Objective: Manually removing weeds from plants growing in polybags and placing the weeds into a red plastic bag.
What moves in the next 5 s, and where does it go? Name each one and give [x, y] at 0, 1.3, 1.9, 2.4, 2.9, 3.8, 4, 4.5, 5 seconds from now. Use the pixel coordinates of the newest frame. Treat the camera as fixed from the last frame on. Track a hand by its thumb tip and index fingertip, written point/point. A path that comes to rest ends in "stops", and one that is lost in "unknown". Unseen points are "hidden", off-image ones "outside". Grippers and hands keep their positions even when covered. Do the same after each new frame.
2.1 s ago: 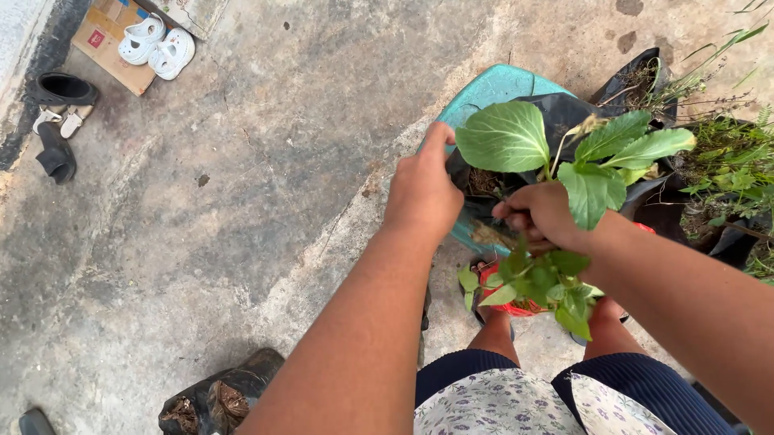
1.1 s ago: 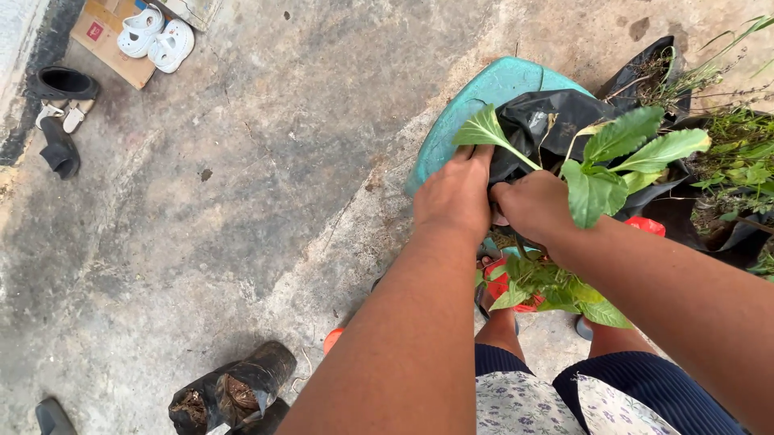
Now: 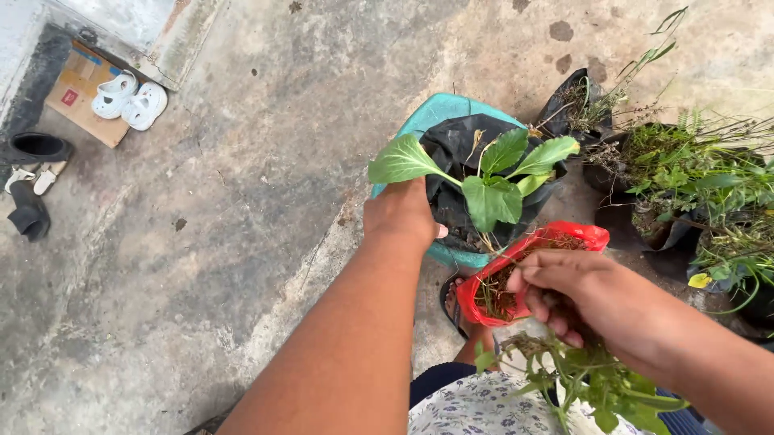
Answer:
bunch of green weeds: [587, 381] [763, 331] [758, 336] [760, 339] [691, 325] [621, 292] [623, 289] [586, 301] [551, 389]
red plastic bag: [514, 275] [514, 275] [514, 275] [514, 275] [514, 275] [579, 299] [599, 317] outside outside
left hand: [442, 234]/[416, 176] [682, 305]/[757, 327] [723, 344]/[670, 305] [724, 330]/[702, 303] [522, 319]/[499, 310] [489, 283]/[484, 281] [511, 291]/[510, 293] [502, 342]/[498, 324] [503, 406]/[517, 389]
right hand: [534, 274]/[523, 294] outside outside/[753, 345] [760, 377]/[744, 389] [686, 347]/[684, 359] [614, 308]/[607, 311] [616, 311]/[607, 313] [591, 345]/[570, 326] [599, 420]/[580, 387]

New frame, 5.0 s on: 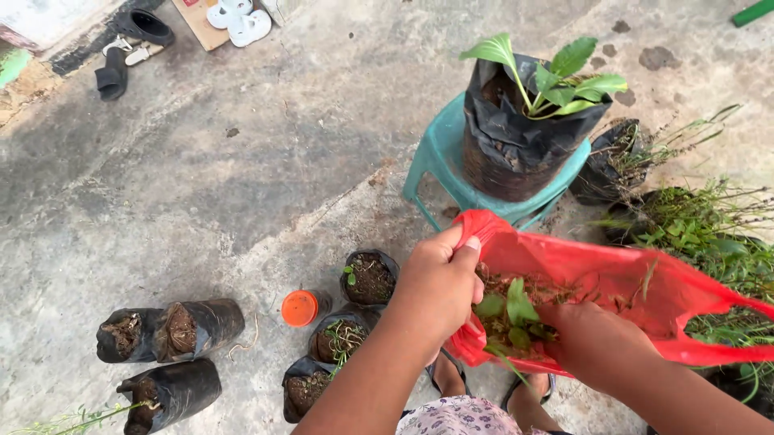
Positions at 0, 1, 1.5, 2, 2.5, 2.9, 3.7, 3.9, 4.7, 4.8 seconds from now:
red plastic bag: [593, 290] [528, 261] [637, 165] [629, 115] [631, 107] [630, 121] [624, 139] [623, 143] [631, 150] [628, 156]
left hand: [476, 241]/[489, 246] [452, 267]/[452, 266] [478, 283]/[475, 278] [489, 270]/[481, 273] [492, 268]/[479, 268] [490, 269]/[480, 269] [490, 273]/[483, 275] [487, 270]/[479, 270] [481, 240]/[470, 236] [480, 239]/[478, 236]
right hand: [544, 345]/[536, 324] [657, 274]/[666, 271] [581, 66]/[560, 57] [539, 108]/[496, 101] [539, 124]/[513, 116] [544, 103]/[516, 98] [526, 127]/[529, 125] [519, 132]/[520, 133] [547, 175]/[538, 173] [542, 205]/[531, 200]

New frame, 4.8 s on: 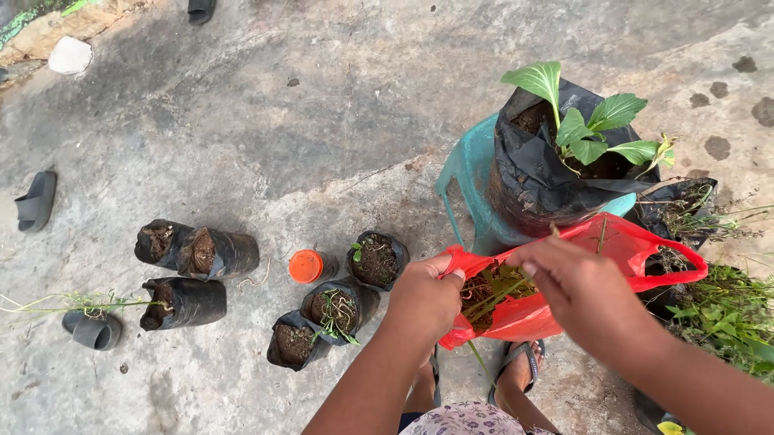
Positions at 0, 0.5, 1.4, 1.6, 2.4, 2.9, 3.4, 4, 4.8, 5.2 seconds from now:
black polybag with broad-leaf plant: [565, 155] [565, 155] [565, 155] [565, 155] [565, 155] [565, 155] [565, 155] [565, 155] [559, 134] [551, 133]
red plastic bag: [520, 296] [574, 287] [562, 330] [579, 322] [537, 299] stops
withered yellow leaf: [664, 151] [664, 151] [664, 151] [664, 151] [664, 151] [664, 151] [627, 147] [527, 278] hidden hidden
left hand: [461, 273]/[464, 268] [454, 284]/[465, 277] [509, 334]/[502, 331] [521, 341]/[507, 322] [501, 271]/[491, 272] [595, 169]/[584, 146] [582, 159]/[585, 152] [530, 305]/[526, 295] [499, 155]/[468, 149] [488, 133]/[480, 135]
right hand: [529, 265]/[521, 255] [512, 322]/[477, 284] outside outside outside [683, 419]/[683, 426] outside outside [619, 217]/[619, 233] [600, 210]/[606, 244]

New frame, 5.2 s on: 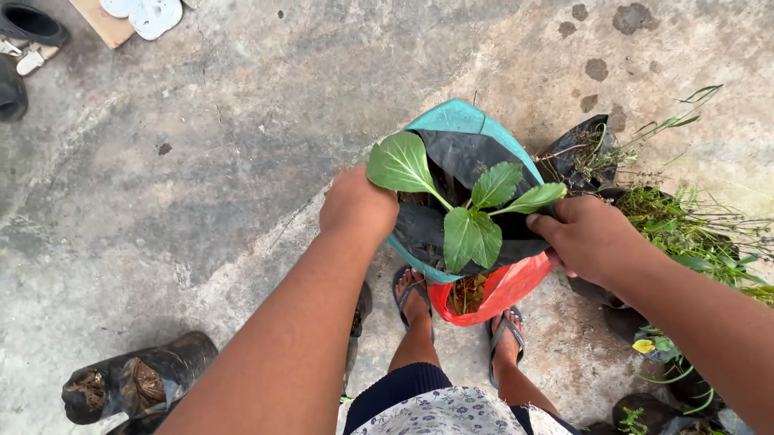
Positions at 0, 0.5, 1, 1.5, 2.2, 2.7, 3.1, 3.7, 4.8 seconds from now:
black polybag with broad-leaf plant: [466, 203] [468, 286] outside outside outside outside outside outside outside
left hand: [389, 181]/[381, 180] [378, 245]/[367, 246] [375, 431]/[368, 422] outside outside outside outside outside outside
right hand: [530, 223]/[547, 251] [537, 260]/[546, 265] [529, 388]/[537, 384] outside outside outside outside [408, 421]/[420, 418] outside

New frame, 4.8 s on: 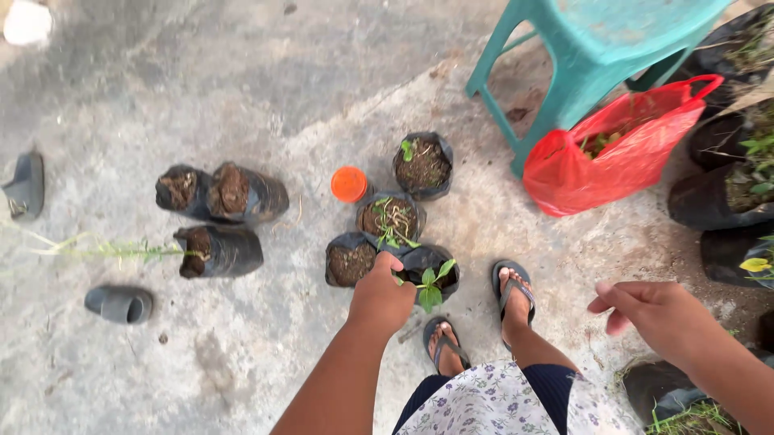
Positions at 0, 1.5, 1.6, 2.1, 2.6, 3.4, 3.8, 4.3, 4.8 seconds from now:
black polybag with tall grassy weeds: [732, 51] [732, 51] [732, 51] [732, 51] [732, 51] [732, 51] [732, 51] [732, 51] [706, 46]
left hand: [406, 287]/[395, 270] [677, 92]/[648, 84] [675, 58]/[645, 52] outside outside outside [676, 21]/[694, 24] [657, 41]/[649, 47] [662, 31]/[660, 29]
right hand: [600, 291]/[599, 313] outside outside outside outside [726, 72]/[728, 74] [694, 80]/[692, 73] [689, 87]/[690, 96] [686, 101]/[680, 116]

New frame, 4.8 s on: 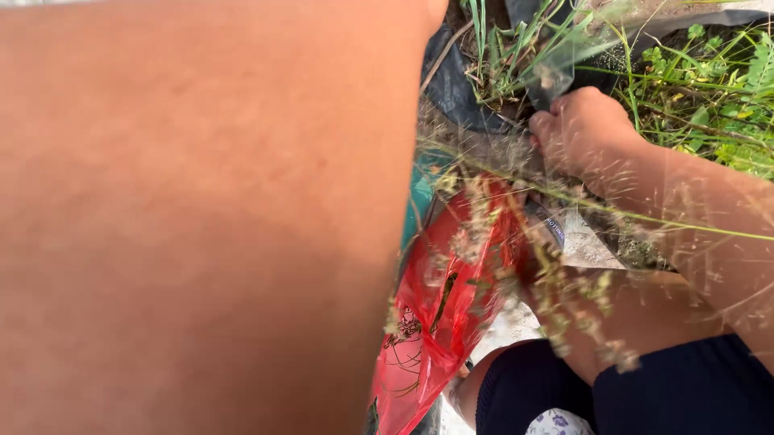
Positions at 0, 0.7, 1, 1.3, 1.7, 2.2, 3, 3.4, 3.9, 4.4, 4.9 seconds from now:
black polybag with tall grassy weeds: [496, 63] [573, 46] [579, 65] [686, 3] outside outside outside [556, 3] stops
left hand: [421, 26]/[418, 6] [429, 0]/outside [412, 14]/[416, 14] outside outside/[439, 1] outside outside [294, 39]/[308, 40] [357, 159]/[337, 177] [382, 300]/[356, 257] [416, 380]/[423, 305]
right hand: [540, 127]/[548, 149] [672, 131]/[661, 171] [731, 171]/[735, 232] outside outside outside outside unknown

